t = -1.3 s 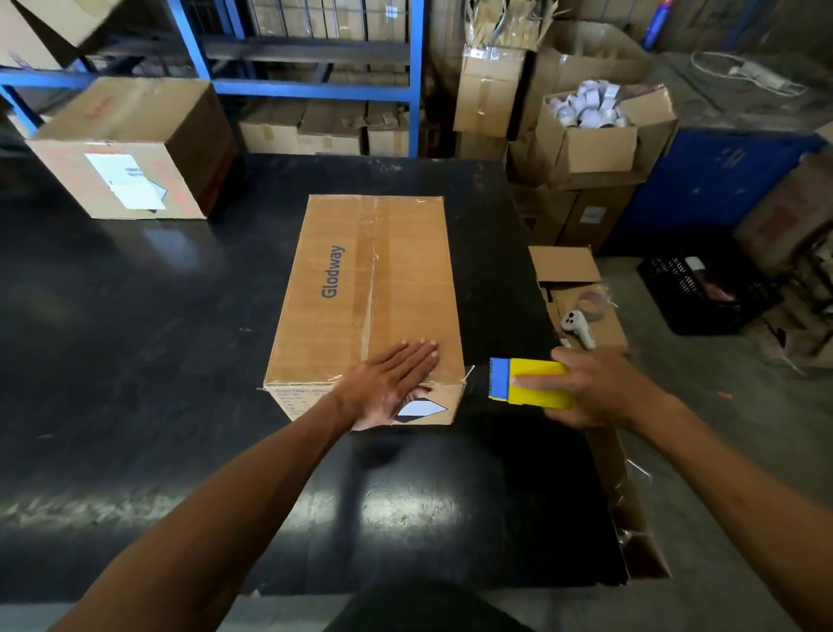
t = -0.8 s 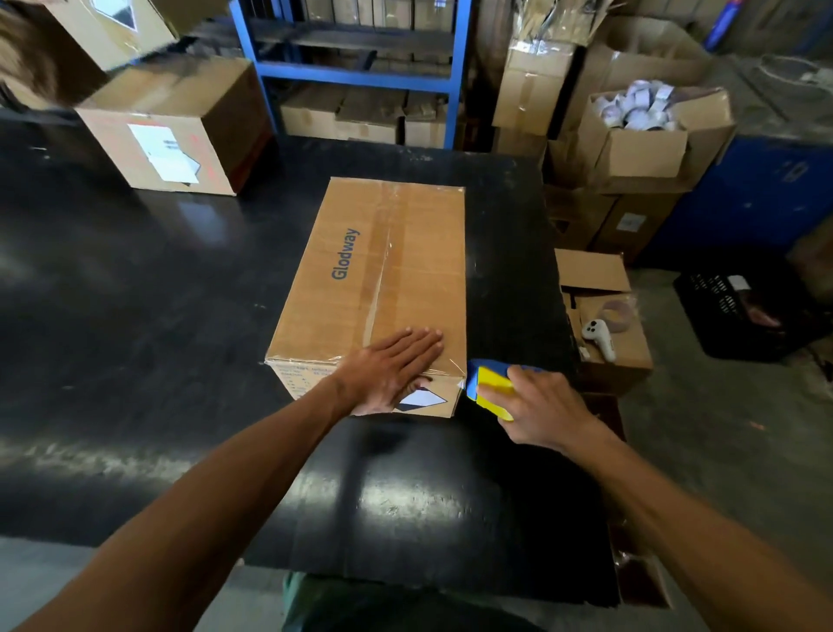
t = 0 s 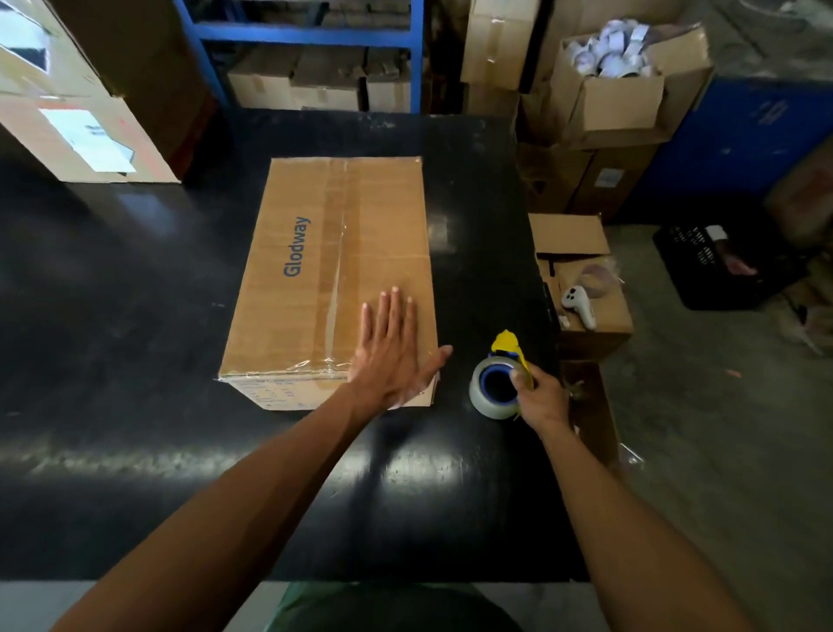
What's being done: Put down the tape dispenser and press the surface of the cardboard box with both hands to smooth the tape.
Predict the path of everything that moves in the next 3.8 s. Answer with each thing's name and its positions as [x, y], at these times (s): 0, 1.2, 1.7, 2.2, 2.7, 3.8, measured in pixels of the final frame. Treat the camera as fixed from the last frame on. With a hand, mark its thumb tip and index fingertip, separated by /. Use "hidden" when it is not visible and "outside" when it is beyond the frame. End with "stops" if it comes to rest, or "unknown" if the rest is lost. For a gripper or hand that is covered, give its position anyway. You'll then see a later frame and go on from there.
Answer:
brown Glodway cardboard box: [335, 276] [356, 267] [355, 269] [351, 270] [342, 267] [341, 273]
yellow and blue tape dispenser: [500, 379] [468, 370] stops
left hand: [447, 344]/[408, 295] [393, 342]/[322, 287] [312, 294]/[263, 277] [280, 283]/[250, 267] [290, 283]/[255, 252] [287, 274]/[256, 247]
right hand: [512, 370]/[509, 366] [382, 282]/[402, 250] [364, 271]/[380, 263] [386, 271]/[405, 249] [390, 281]/[422, 253] [419, 353]/[445, 314]

